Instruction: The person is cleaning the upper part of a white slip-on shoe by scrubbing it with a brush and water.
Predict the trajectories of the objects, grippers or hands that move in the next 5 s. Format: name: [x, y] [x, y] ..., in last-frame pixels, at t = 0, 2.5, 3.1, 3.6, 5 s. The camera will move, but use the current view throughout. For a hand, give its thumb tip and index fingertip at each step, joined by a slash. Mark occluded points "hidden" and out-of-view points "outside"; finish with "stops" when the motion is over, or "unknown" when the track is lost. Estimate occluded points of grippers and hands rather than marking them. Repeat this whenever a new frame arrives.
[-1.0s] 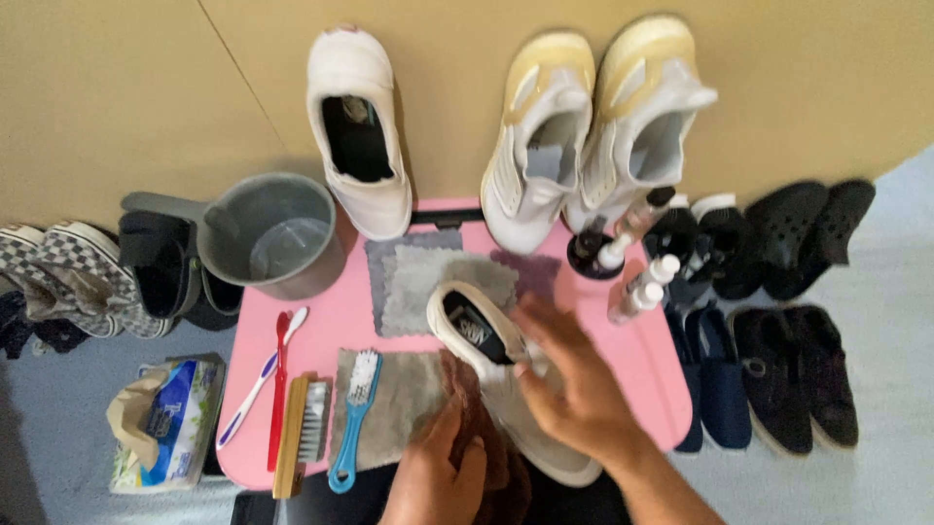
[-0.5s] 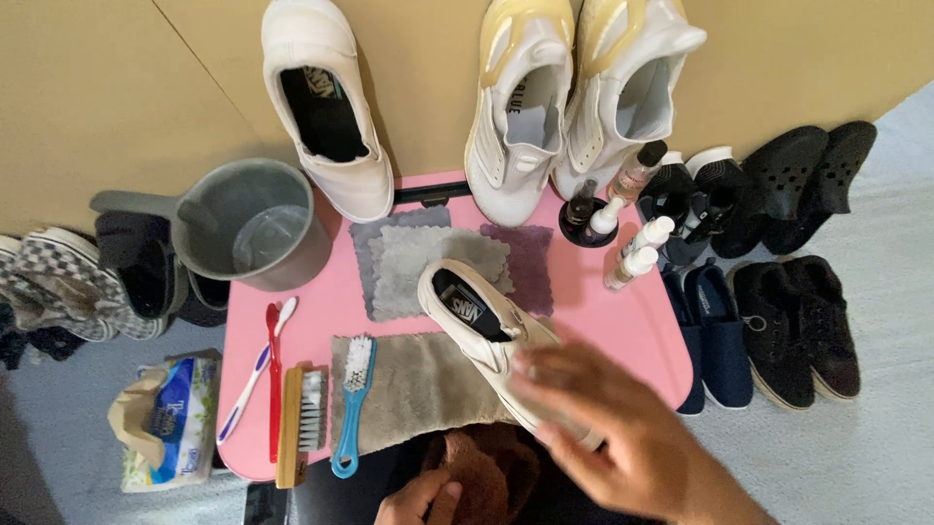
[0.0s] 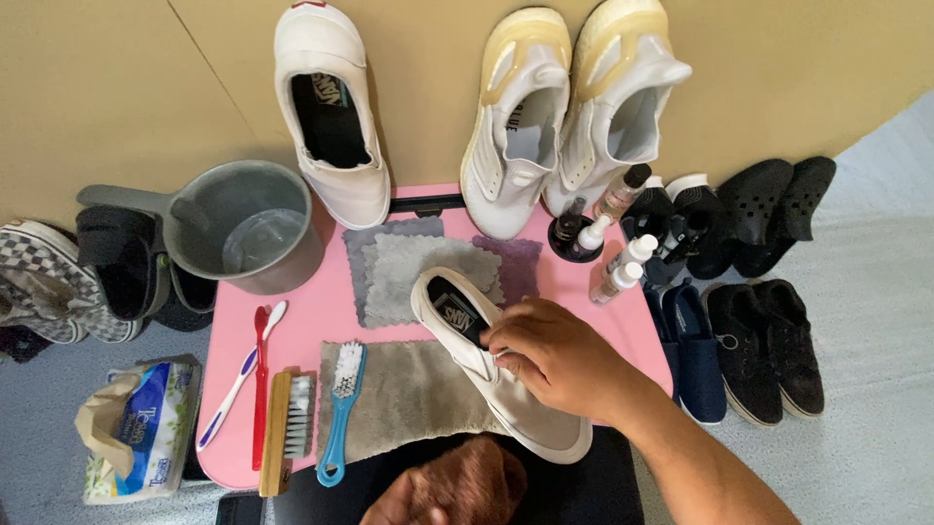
white slip-on shoe: [496, 367] [435, 322] [454, 332] [473, 325] [477, 323]
left hand: [504, 379]/[500, 378] outside [425, 514]/[426, 474] [295, 470]/[277, 442] [295, 457]/[258, 437]
right hand: [498, 371]/[488, 347] [504, 338]/[500, 303] [542, 401]/[521, 357] [528, 399]/[525, 367] [539, 389]/[541, 380]

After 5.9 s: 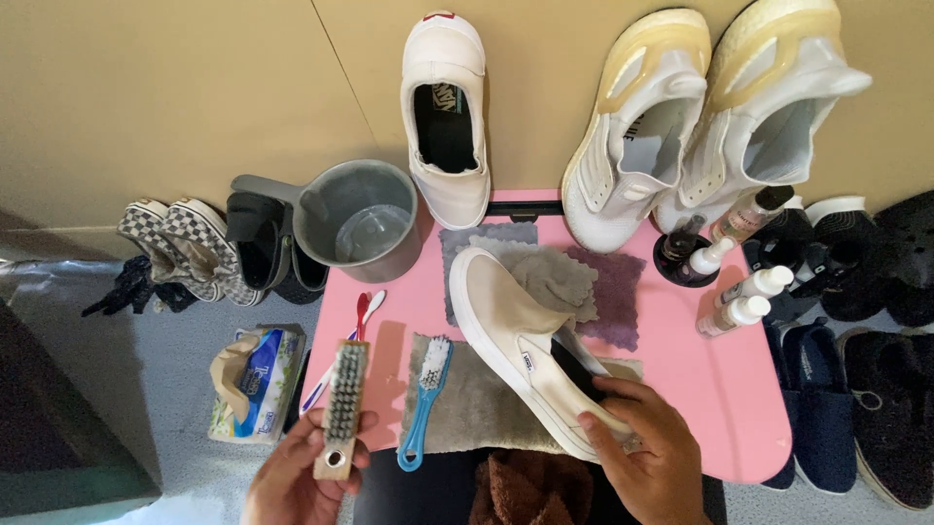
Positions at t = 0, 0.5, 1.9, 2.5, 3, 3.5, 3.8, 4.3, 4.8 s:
wooden scrub brush: [341, 408] [296, 347] [372, 224] [320, 224] [307, 257] [471, 403] [547, 406] [542, 395] [572, 414]
left hand: [320, 438]/[343, 414] [258, 345]/[298, 340] [349, 239]/[342, 222] [309, 237]/[298, 216] [296, 270]/[289, 249] [460, 421]/[464, 391] [543, 439]/[529, 390] [536, 425]/[527, 380] [566, 451]/[553, 394]
right hand: [585, 418]/[595, 413] [595, 424]/[598, 413] [617, 409]/[607, 399] [615, 408]/[607, 400] [621, 418]/[609, 404] [626, 414]/[608, 405] [630, 417]/[611, 407] [631, 416]/[610, 404] [629, 420]/[610, 413]

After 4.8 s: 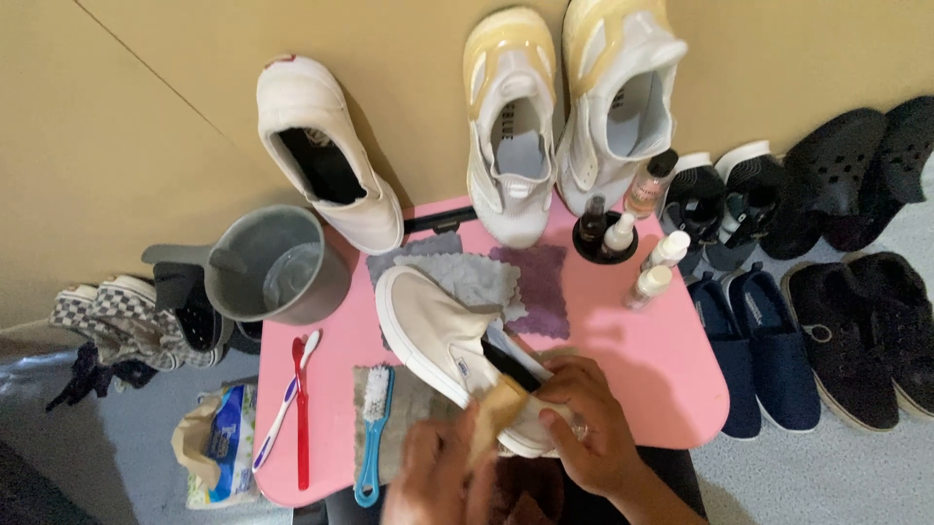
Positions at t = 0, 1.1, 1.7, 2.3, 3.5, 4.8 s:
wooden scrub brush: [495, 416] [494, 423] [503, 431] [522, 439] [524, 452] [487, 423]
left hand: [491, 455]/[471, 400] [495, 466]/[473, 410] [500, 469]/[473, 421] [519, 475]/[498, 429] [521, 491]/[501, 443] [490, 457]/[490, 411]
right hand: [547, 411]/[536, 405] [547, 411]/[539, 406] [562, 406]/[542, 406] [567, 412]/[543, 397] stops

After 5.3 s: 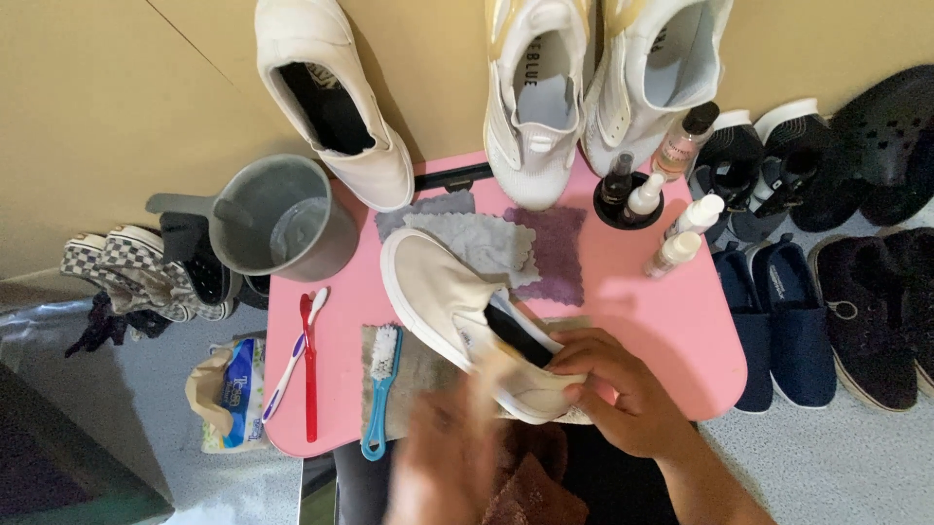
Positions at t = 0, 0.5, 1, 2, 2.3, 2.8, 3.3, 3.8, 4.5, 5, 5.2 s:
white slip-on shoe: [473, 318] [472, 319] [473, 321] [484, 326] [484, 327] [480, 324] [456, 334] [473, 307] stops
wooden scrub brush: [487, 384] [470, 385] [480, 416] [282, 209] [285, 209] [282, 211] [235, 242] [288, 331] [491, 446] [468, 414] [490, 423]
left hand: [479, 417]/[488, 360] [468, 412]/[454, 375] [480, 444]/[467, 396] [259, 233]/[261, 239] [263, 230]/[266, 241] [259, 231]/[259, 238] [236, 263]/[228, 240] [277, 347]/[292, 329] [500, 465]/[472, 433] [477, 436]/[446, 404] [491, 441]/[463, 416]
right hand: [571, 387]/[549, 375] [574, 386]/[554, 372] [575, 385]/[554, 371] [580, 383]/[560, 367] [579, 383]/[559, 369] [576, 381]/[556, 369] [550, 388]/[536, 380] [524, 399]/[517, 384] [528, 409]/[510, 394] [538, 405]/[518, 391] [541, 402]/[519, 391]

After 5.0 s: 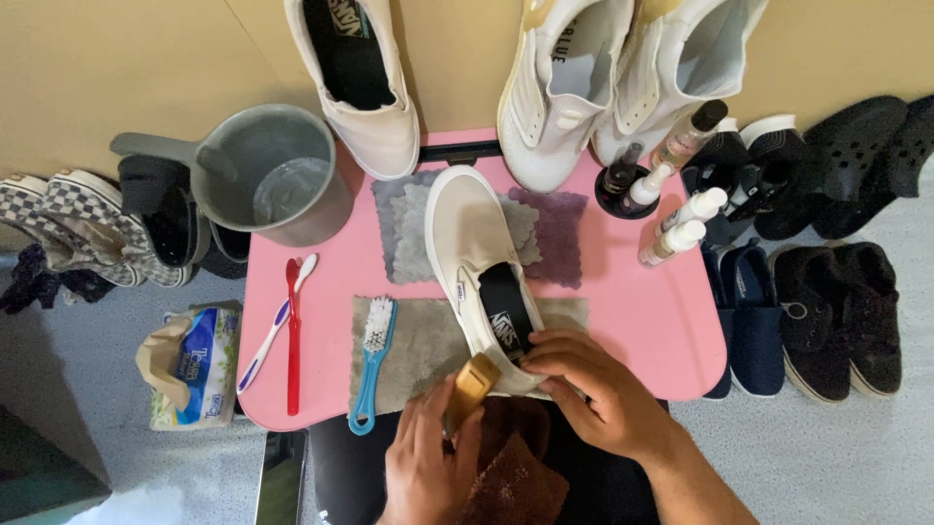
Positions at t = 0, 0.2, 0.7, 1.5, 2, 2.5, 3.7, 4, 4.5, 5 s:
wooden scrub brush: [470, 389] [493, 399] [505, 417] [452, 339] [480, 374] [492, 402] [521, 414] [526, 416] [456, 355] [523, 413]
left hand: [477, 413]/[449, 379] [491, 417]/[466, 391] [502, 437]/[482, 409] [455, 368]/[433, 324] [481, 405]/[459, 368] [486, 426]/[464, 390] [510, 439]/[494, 403] [516, 444]/[496, 404] [457, 384]/[434, 344] [509, 440]/[496, 400]
right hand: [544, 382]/[525, 368] [547, 379]/[525, 368] [547, 381]/[524, 370] [545, 384]/[527, 368] [549, 379]/[530, 367] [556, 380]/[540, 365] [557, 378]/[545, 365] [556, 377]/[538, 366] [552, 382]/[536, 368] [558, 376]/[548, 365]

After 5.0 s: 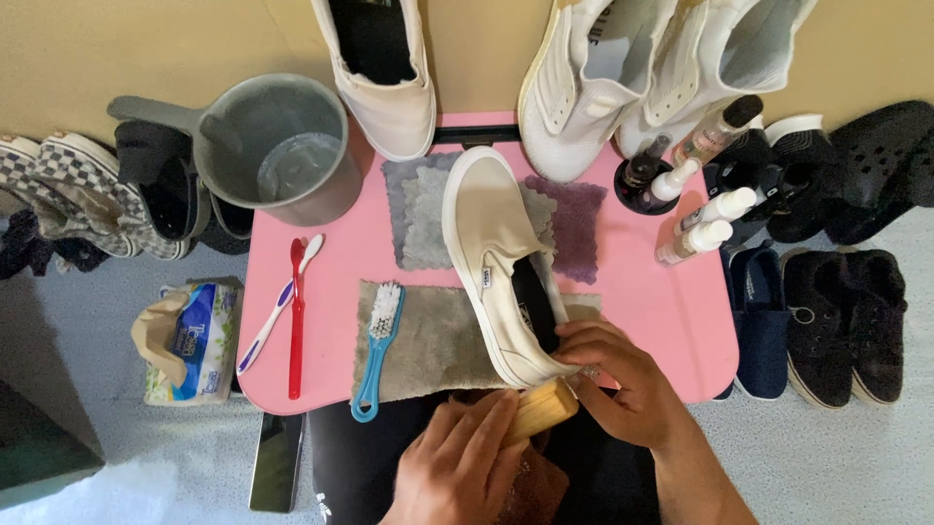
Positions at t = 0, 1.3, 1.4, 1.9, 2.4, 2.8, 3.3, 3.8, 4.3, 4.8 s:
wooden scrub brush: [537, 411] [527, 387] [487, 333] [499, 348] [504, 304] [476, 303] [504, 362] [481, 324] [536, 403] [553, 409]
left hand: [521, 438]/[510, 397] [515, 419]/[502, 371] [474, 371]/[465, 323] [478, 384]/[484, 334] [490, 338]/[484, 292] [462, 343]/[455, 284] [496, 401]/[482, 349] [469, 364]/[458, 310] [528, 431]/[510, 391] [537, 438]/[527, 396]

